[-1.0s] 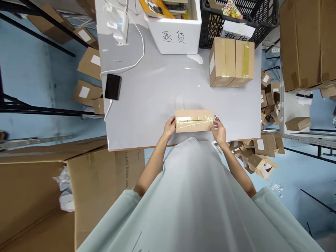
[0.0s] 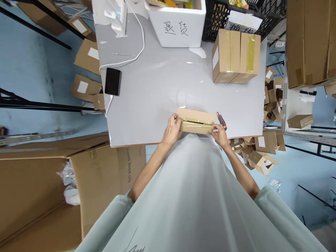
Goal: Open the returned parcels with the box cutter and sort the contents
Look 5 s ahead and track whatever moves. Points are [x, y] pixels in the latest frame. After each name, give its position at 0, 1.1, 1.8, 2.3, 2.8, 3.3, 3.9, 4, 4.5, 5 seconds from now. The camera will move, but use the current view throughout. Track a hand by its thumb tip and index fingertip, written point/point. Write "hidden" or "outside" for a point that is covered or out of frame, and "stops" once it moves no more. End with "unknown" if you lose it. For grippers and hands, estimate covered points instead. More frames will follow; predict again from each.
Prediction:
small taped cardboard parcel: [196, 121] [195, 119] [195, 111] [195, 109] [189, 111] [187, 112] [189, 110] [189, 110] [191, 110] hidden
red and black box cutter: [222, 121] [221, 119] [216, 116] [185, 113] [181, 120] [163, 131] [170, 121] [170, 122] [169, 121] [172, 127]
left hand: [184, 131]/[184, 120] [181, 131]/[183, 119] [182, 120]/[176, 110] [177, 109]/[178, 104] [176, 119]/[180, 123] [168, 126]/[169, 130] [173, 121]/[178, 121] [172, 121]/[178, 121] [170, 121]/[176, 119] [173, 126]/[178, 125]
right hand: [209, 129]/[211, 128] [219, 124]/[223, 121] [212, 121]/[214, 117] [191, 116]/[189, 110] [185, 125]/[186, 116] [182, 130]/[180, 107] [183, 127]/[180, 104] stops

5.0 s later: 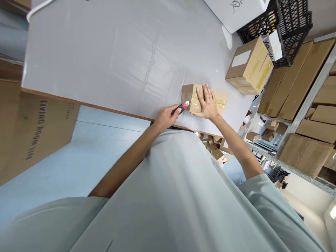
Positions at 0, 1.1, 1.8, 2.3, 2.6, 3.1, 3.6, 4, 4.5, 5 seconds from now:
small taped cardboard parcel: hidden [207, 98] [208, 97] [215, 98] [224, 102] [235, 115] [236, 112] [249, 113] [263, 116] [262, 119]
red and black box cutter: [181, 109] [193, 100] [178, 91] [200, 83] [198, 95] [240, 111] [296, 131] stops
left hand: [181, 108]/[183, 108] [184, 103]/[184, 104] [164, 102]/[164, 100] [171, 96]/[172, 96] [169, 97]/[170, 94] [193, 101]/[195, 88] [192, 87]/[192, 80] [203, 96]/[207, 82] [186, 101]/[194, 82] [198, 103]/[192, 86]

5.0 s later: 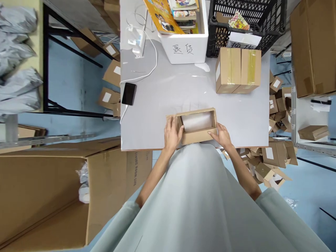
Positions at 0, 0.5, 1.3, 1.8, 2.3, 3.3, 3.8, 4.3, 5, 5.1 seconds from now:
small taped cardboard parcel: [197, 125] [194, 126] [190, 129] [198, 126] [198, 126] [198, 126] [202, 124] [204, 123] [262, 124] [264, 124]
white foam wrap: [197, 122] [197, 122] [193, 122] [196, 121] [198, 121] [195, 129] [193, 124] [165, 122] [201, 124] [201, 125]
left hand: [183, 126]/[176, 116] [192, 129]/[184, 109] [192, 134]/[187, 111] [193, 126]/[187, 115] unknown
right hand: [209, 131]/[215, 124] [205, 123]/[203, 116] [202, 123]/[202, 117] [203, 123]/[207, 114] [200, 123]/[210, 116] [205, 132]/[198, 128] [204, 113]/[208, 111] [218, 129]/[218, 131] [267, 141]/[264, 141] [270, 141]/[273, 141]

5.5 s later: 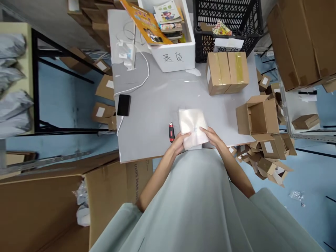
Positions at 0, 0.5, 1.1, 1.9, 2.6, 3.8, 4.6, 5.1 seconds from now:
white foam wrap: [193, 128] [198, 121] [187, 133] [202, 128] [202, 128] [199, 130] [200, 127] [213, 124]
right hand: [198, 128]/[196, 128] [199, 131]/[199, 126] [189, 141]/[193, 128] unknown

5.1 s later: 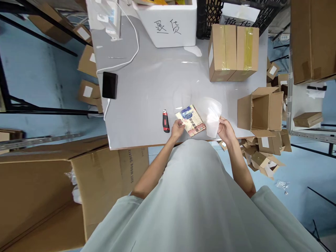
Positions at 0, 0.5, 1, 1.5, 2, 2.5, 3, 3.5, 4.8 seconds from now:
white foam wrap: [212, 117] [209, 112] [196, 114] [189, 127] [178, 133] [201, 136] [255, 134] [276, 119] [260, 119]
small cream, red and blue book: [191, 120] [186, 114] [186, 114] [186, 114] [186, 114] [186, 114] [186, 114] [186, 114] [191, 120]
right hand: [218, 120]/[216, 120] [222, 110]/[224, 109] [192, 123]/[194, 118] [191, 123]/[194, 123] [182, 138]/[184, 123] [202, 134]/[206, 127] [232, 138]/[248, 127] [259, 125]/[271, 118] [193, 129]/[195, 133]

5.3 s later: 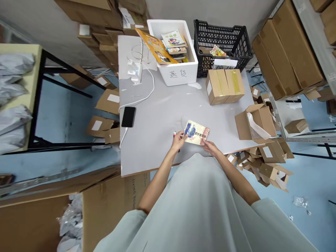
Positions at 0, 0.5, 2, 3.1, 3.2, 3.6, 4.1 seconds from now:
small cream, red and blue book: [196, 133] [196, 131] [207, 137] [198, 136] stops
left hand: [189, 134]/[188, 134] [187, 141]/[187, 138] [199, 134]/[199, 134] [189, 137]/[186, 131] [188, 138]/[185, 131] [188, 141]/[182, 132] [187, 143]/[182, 133]

